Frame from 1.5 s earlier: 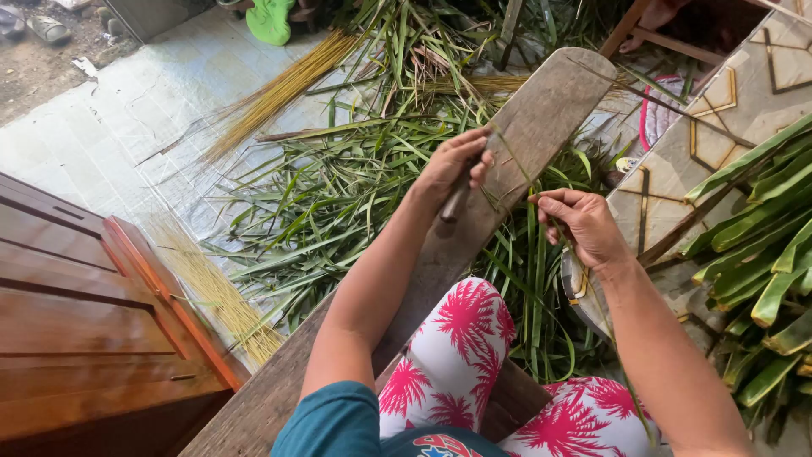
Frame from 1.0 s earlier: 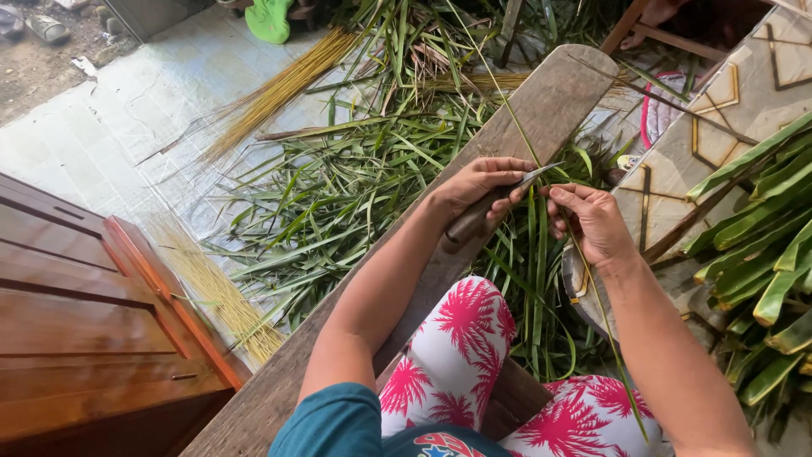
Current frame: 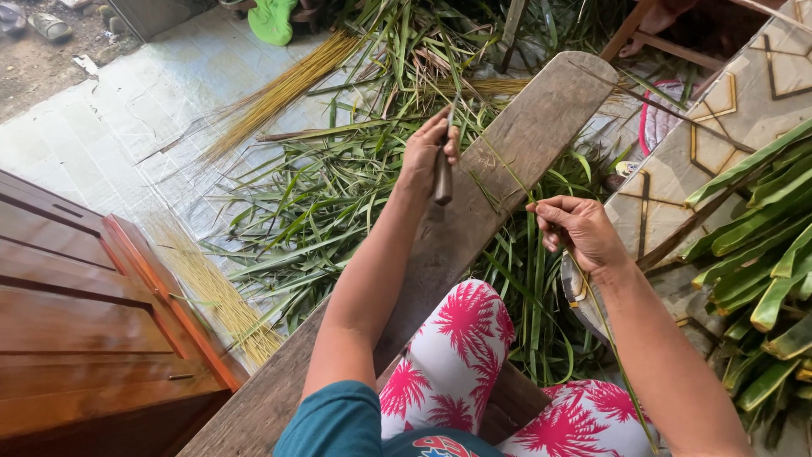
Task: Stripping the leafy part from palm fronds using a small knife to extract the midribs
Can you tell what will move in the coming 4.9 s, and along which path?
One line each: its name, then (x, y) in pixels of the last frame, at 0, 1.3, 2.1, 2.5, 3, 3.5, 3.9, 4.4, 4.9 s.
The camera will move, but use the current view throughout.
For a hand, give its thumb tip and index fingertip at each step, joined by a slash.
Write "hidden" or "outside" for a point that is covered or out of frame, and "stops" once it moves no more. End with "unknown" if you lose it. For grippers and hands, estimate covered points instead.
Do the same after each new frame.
small knife with wooden handle: (445, 157) (452, 166) (500, 206) (506, 211) (502, 210) (476, 189) (452, 175) (448, 183) (493, 202)
long thin palm leaflet midrib: (538, 207) (539, 205) (571, 189) (555, 196) (551, 198) (542, 203) (535, 207) (545, 197) (545, 197)
left hand: (444, 124)/(450, 110) (457, 131)/(464, 119) (517, 173)/(529, 161) (533, 187)/(545, 175) (529, 184)/(540, 178) (498, 153)/(505, 147) (471, 137)/(480, 128) (470, 139)/(480, 125) (519, 180)/(532, 173)
right hand: (537, 206)/(533, 205) (540, 203)/(537, 203) (570, 184)/(564, 186) (552, 193)/(553, 194) (548, 195)/(549, 197) (541, 201)/(539, 203) (534, 204)/(530, 206) (545, 196)/(543, 197) (541, 198)/(544, 194)

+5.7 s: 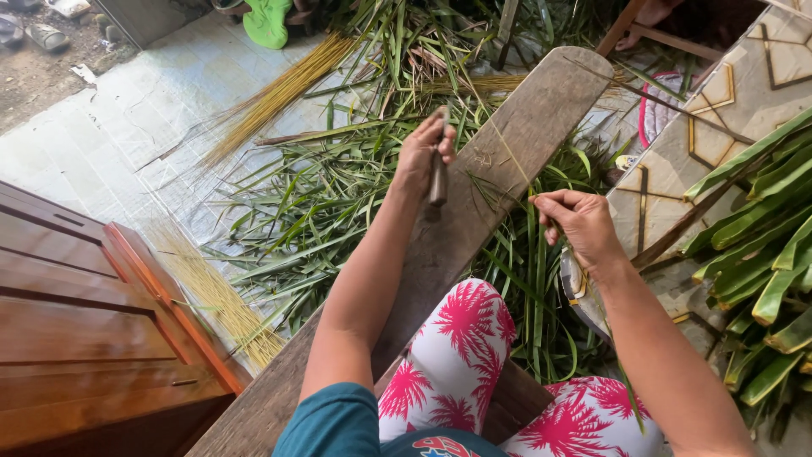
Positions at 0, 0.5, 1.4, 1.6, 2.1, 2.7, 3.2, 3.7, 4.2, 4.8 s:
small knife with wooden handle: (439, 163) (491, 201) (372, 149) (401, 156) (417, 163) (415, 142) (413, 120) (462, 157) (491, 152) (496, 156)
long thin palm leaflet midrib: (538, 199) (542, 194) (561, 194) (578, 184) (585, 185) (591, 185) (593, 181) stops
left hand: (440, 124)/(446, 110) (516, 173)/(525, 166) (354, 134)/(356, 127) (394, 145)/(393, 138) (421, 141)/(409, 136) (479, 164)/(468, 183) (441, 140)/(431, 147) (478, 200)/(477, 151) (517, 184)/(498, 142) (516, 176)/(509, 138)
right hand: (537, 198)/(536, 198) (543, 193)/(542, 194) (562, 193)/(560, 195) (573, 183)/(567, 182) (584, 184)/(574, 182) (589, 181)/(580, 181) (590, 179)/(584, 178) stops

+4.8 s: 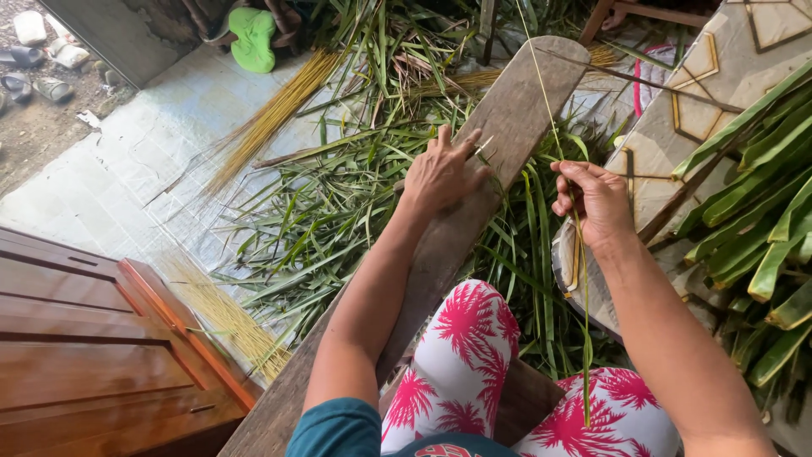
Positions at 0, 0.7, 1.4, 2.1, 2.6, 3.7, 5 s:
small knife with wooden handle: (467, 155) (367, 195) (405, 186) (462, 173) (463, 178) (495, 206) (485, 204)
long thin palm leaflet midrib: (563, 166) (561, 168) (558, 171) (553, 173) (526, 194) (540, 183) (536, 184)
left hand: (488, 173)/(478, 136) (402, 153)/(395, 153) (450, 165)/(434, 181) (498, 141)/(488, 162) (485, 145)/(483, 149) (523, 178)/(532, 170) (515, 173)/(523, 166)
right hand: (560, 163)/(554, 165) (557, 164)/(551, 165) (554, 168)/(548, 168) (552, 168)/(548, 169) (525, 191)/(521, 194) (537, 178)/(533, 182) (534, 182)/(529, 185)

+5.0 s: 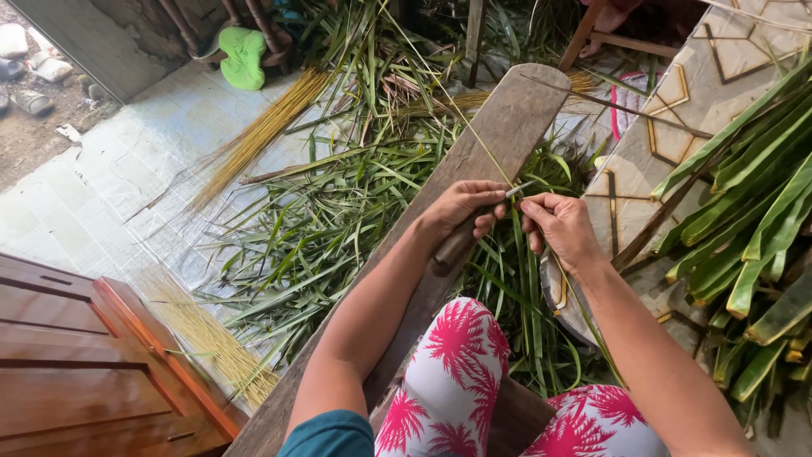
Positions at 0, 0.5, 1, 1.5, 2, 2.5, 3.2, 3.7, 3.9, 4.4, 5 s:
small knife with wooden handle: (475, 222) (459, 221) (488, 225) (478, 214) (453, 199) (459, 213) (472, 214) (446, 200) (479, 219) (438, 189) (461, 208)
left hand: (503, 193)/(511, 186) (488, 177)/(497, 166) (513, 203)/(524, 195) (500, 189)/(508, 184) (472, 167)/(477, 161) (483, 178)/(494, 166) (494, 193)/(505, 186) (459, 159)/(464, 149) (504, 198)/(516, 189) (444, 151)/(450, 139) (487, 179)/(499, 170)
right hand: (522, 201)/(517, 204) (529, 199)/(526, 197) (524, 206)/(524, 204) (521, 209)/(520, 205) (516, 211)/(515, 208) (531, 196)/(533, 196) (518, 211)/(523, 207) stops

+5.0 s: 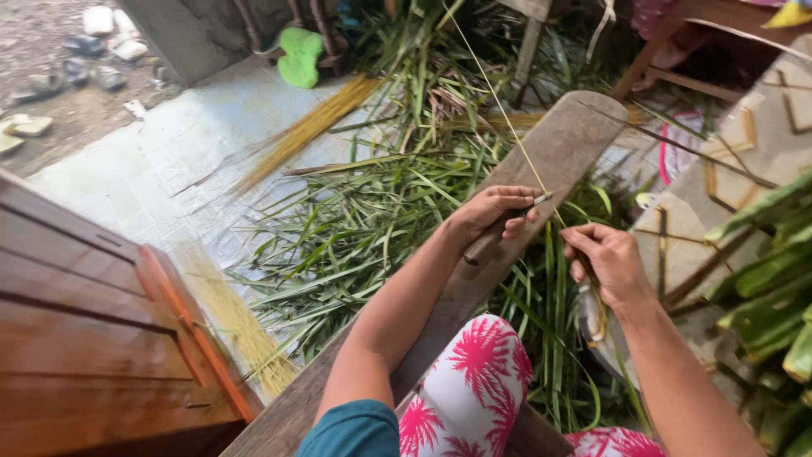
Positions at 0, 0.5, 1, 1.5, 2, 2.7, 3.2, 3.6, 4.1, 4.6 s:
small knife with wooden handle: (501, 225) (489, 231) (444, 191) (421, 206) (436, 215) (422, 212) (431, 221) hidden hidden hidden
long thin palm leaflet midrib: (565, 231) (608, 216) (603, 218) (592, 219) (590, 220) (587, 218) (586, 219) (583, 221) stops
left hand: (532, 200)/(544, 193) (524, 215)/(543, 208) (432, 169)/(436, 161) (440, 189)/(446, 185) (464, 202)/(456, 214) (461, 195)/(448, 212) (458, 208)/(463, 209) (453, 208)/(452, 198) (465, 200)/(450, 193) (449, 165)/(452, 167)
right hand: (566, 229)/(565, 233) (602, 215)/(602, 219) (600, 219)/(597, 221) (589, 220)/(586, 222) (585, 223)/(582, 223) (584, 222)/(581, 222) (584, 224)/(581, 224) (581, 226)/(579, 227) stops

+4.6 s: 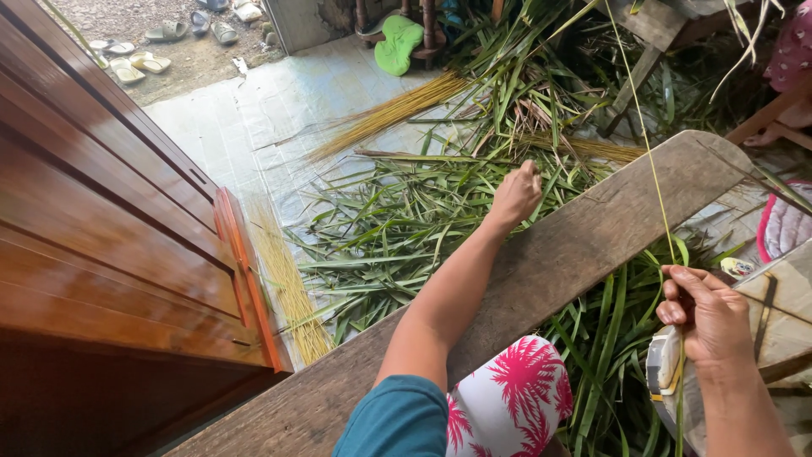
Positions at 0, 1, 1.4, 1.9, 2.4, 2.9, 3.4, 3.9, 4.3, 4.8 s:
small knife with wooden handle: hidden (543, 204) (548, 203) (560, 209) (586, 221) (616, 234) (650, 249) (627, 271) (625, 272) (621, 267)
long thin palm leaflet midrib: (674, 268) (652, 273) (645, 277) (662, 270) (645, 272) (676, 262) (685, 261) (673, 263) stops
left hand: (538, 176)/(539, 178) (614, 214)/(646, 200) (598, 197)/(604, 184) (615, 214)/(647, 199) (591, 189)/(602, 181) (601, 184)/(617, 168) (667, 247)/(686, 232) (659, 256)/(666, 252) (653, 260)/(661, 256) (651, 256)/(659, 253)
right hand: (671, 271)/(666, 272) (651, 278)/(647, 277) (645, 280)/(639, 281) (664, 275)/(657, 273) (645, 282)/(635, 274) (672, 268)/(661, 264) (689, 261)/(679, 257) (671, 263)/(664, 263) (669, 265)/(664, 268) (669, 266)/(663, 270)

